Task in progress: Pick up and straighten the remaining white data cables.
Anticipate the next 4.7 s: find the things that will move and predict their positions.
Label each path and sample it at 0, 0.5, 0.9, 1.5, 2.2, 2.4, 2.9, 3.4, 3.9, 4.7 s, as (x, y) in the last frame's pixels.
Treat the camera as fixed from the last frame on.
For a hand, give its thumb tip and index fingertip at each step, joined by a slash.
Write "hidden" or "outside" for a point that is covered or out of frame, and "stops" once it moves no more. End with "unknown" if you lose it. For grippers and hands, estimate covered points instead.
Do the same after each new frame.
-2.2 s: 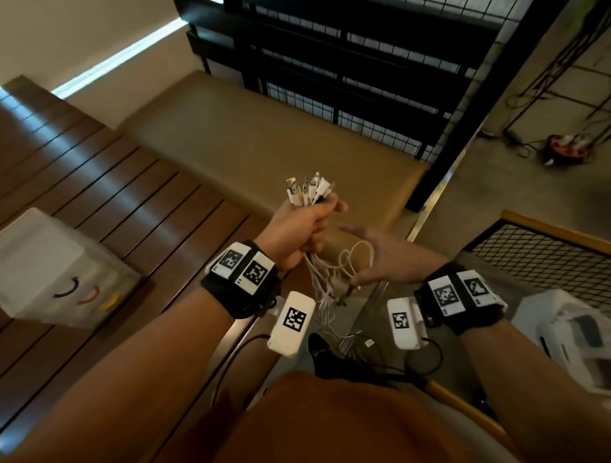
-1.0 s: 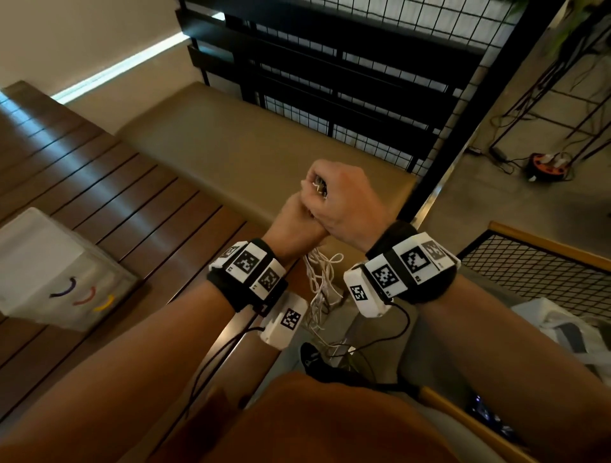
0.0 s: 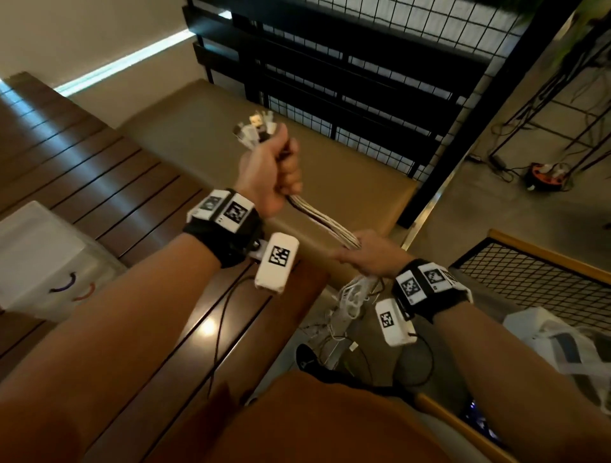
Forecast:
bundle of white data cables: (325, 222) (327, 229) (345, 209) (320, 173) (315, 221) (301, 204) (315, 197) (238, 257) (221, 300) (211, 302)
left hand: (283, 127)/(293, 150) (331, 262)/(333, 227) (339, 210)/(320, 201) (301, 140)/(294, 139) (318, 151)/(324, 172) (291, 153)/(294, 171) (336, 218)/(316, 236) (215, 205)/(224, 217) (171, 230)/(197, 237) (176, 251)/(174, 240)
right hand: (328, 255)/(345, 262) (320, 247)/(317, 241) (337, 240)/(341, 234) (360, 299)/(368, 291) (301, 240)/(304, 206) (297, 213)/(298, 214) (307, 196)/(309, 211) (217, 199)/(216, 203) (162, 256)/(149, 240) (140, 244)/(145, 249)

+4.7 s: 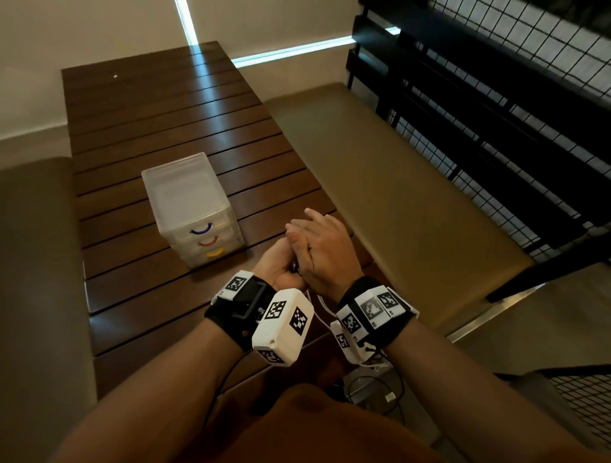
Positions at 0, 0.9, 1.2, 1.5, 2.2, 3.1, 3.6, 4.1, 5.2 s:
bundle of white data cables: (323, 305) (337, 276) (344, 279) (347, 282) (345, 286) (332, 316) (331, 322) (343, 298) (336, 242)
left hand: (306, 244)/(314, 236) (307, 225)/(315, 234) (316, 218)/(322, 229) (319, 220)/(326, 230) (323, 221)/(347, 230) (310, 235)/(326, 242) unknown
right hand: (292, 230)/(284, 231) (328, 242)/(324, 233) (323, 260)/(320, 241) (331, 262)/(328, 244) (324, 243)/(324, 236) (292, 219)/(291, 232) (291, 227)/(282, 229) (307, 215)/(291, 225) (335, 252)/(343, 257)

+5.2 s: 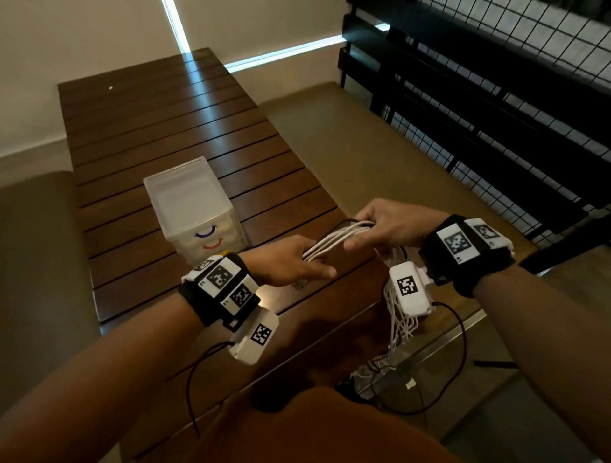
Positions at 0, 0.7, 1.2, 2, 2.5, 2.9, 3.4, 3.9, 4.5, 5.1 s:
bundle of white data cables: (340, 236) (338, 195) (345, 200) (359, 250) (349, 259) (319, 194) (280, 213) (302, 222) (317, 219) (312, 228)
left hand: (337, 274)/(317, 273) (361, 228)/(368, 231) (359, 238)/(350, 238) (365, 236)/(363, 231) (359, 240)/(362, 241) (349, 207)/(342, 221) (273, 162)/(270, 185) (317, 205)/(317, 222) (336, 234)/(343, 252) (322, 260)/(328, 255)
right hand: (340, 246)/(348, 250) (321, 157)/(321, 171) (327, 137)/(327, 159) (362, 115)/(353, 175) (342, 115)/(330, 170) (353, 114)/(304, 162) (294, 251)/(322, 256) (307, 229)/(316, 234) (324, 246)/(326, 236) (314, 241)/(311, 237)

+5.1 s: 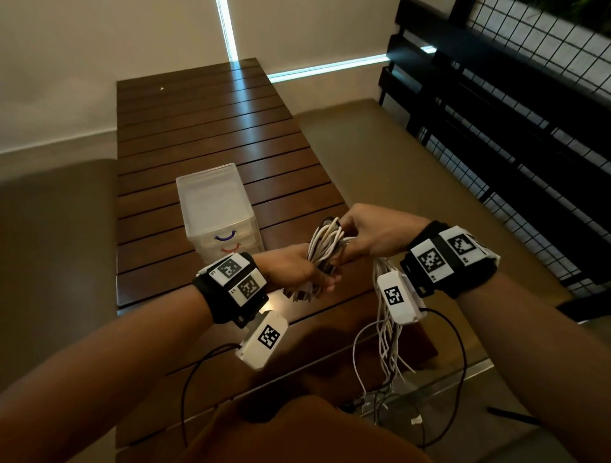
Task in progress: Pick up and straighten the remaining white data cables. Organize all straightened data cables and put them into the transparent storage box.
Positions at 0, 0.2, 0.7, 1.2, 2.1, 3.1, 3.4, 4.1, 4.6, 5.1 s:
bundle of white data cables: (327, 248) (325, 249) (312, 251) (308, 278) (312, 286) (324, 210) (333, 219) (344, 226) (338, 251) (305, 197)
left hand: (332, 282)/(339, 278) (340, 274)/(341, 281) (332, 270)/(323, 283) (324, 312)/(318, 310) (319, 313)/(320, 311) (356, 245)/(349, 242) (357, 262)/(357, 256) (357, 263)/(357, 263) (351, 255)/(356, 246) (322, 164)/(321, 183)
right hand: (327, 262)/(324, 257) (325, 259)/(321, 256) (325, 246)/(317, 240) (314, 281)/(307, 267) (311, 294)/(303, 275) (335, 193)/(328, 199) (322, 197)/(349, 189) (318, 195)/(339, 196) (321, 164)/(348, 184) (304, 251)/(304, 241)

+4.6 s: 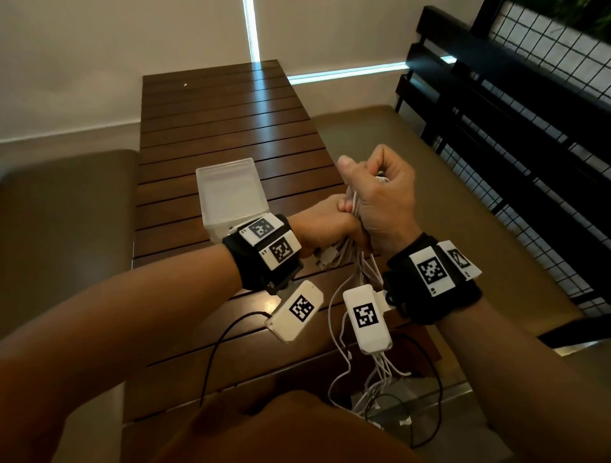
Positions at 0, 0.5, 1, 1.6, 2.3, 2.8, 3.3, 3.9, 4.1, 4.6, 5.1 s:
bundle of white data cables: (351, 243) (322, 191) (314, 202) (308, 210) (281, 214) (280, 194) (296, 215) (303, 227) (306, 228) (307, 235) (295, 217)
left hand: (363, 249)/(369, 240) (340, 160)/(338, 178) (307, 166)/(310, 178) (299, 181)/(305, 189) (277, 179)/(276, 190) (263, 164)/(270, 177) (312, 222)/(310, 227) (326, 270)/(322, 260) (326, 266)/(319, 263) (323, 273)/(314, 268) (320, 250)/(315, 251)
right hand: (341, 159)/(366, 179) (317, 244)/(317, 234) (398, 275)/(405, 242) (327, 240)/(340, 248) (312, 231)/(298, 218) (304, 237)/(308, 230) (308, 243)/(304, 240) (316, 247)/(323, 215) (319, 246)/(322, 217) (326, 263)/(323, 231) (307, 225)/(308, 215)

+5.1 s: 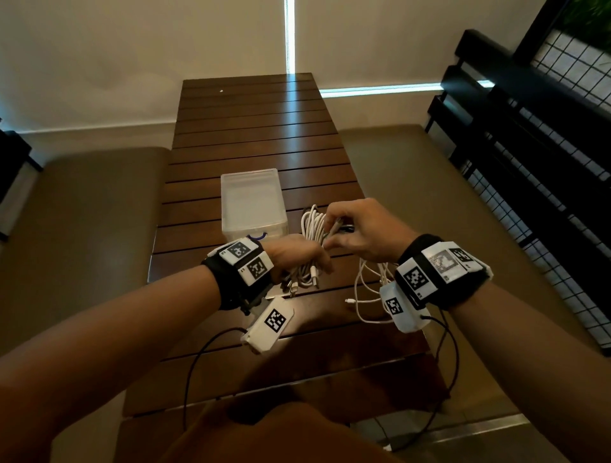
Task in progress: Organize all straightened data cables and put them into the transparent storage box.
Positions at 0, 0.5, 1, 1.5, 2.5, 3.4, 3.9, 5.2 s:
bundle of white data cables: (312, 234) (302, 226) (306, 205) (302, 199) (304, 230) (265, 210) (246, 208) (269, 230)
left hand: (334, 270)/(328, 270) (319, 246)/(312, 254) (334, 225)/(333, 222) (324, 227)/(328, 228) (338, 253)/(344, 225) (281, 180)/(280, 191) (251, 176)/(252, 187) (301, 240)/(305, 242)
right hand: (324, 243)/(326, 234) (337, 239)/(334, 226) (320, 167)/(314, 198) (319, 162)/(308, 161) (273, 173)/(301, 169) (278, 271)/(271, 262) (289, 237)/(276, 194) (285, 236)/(281, 227)

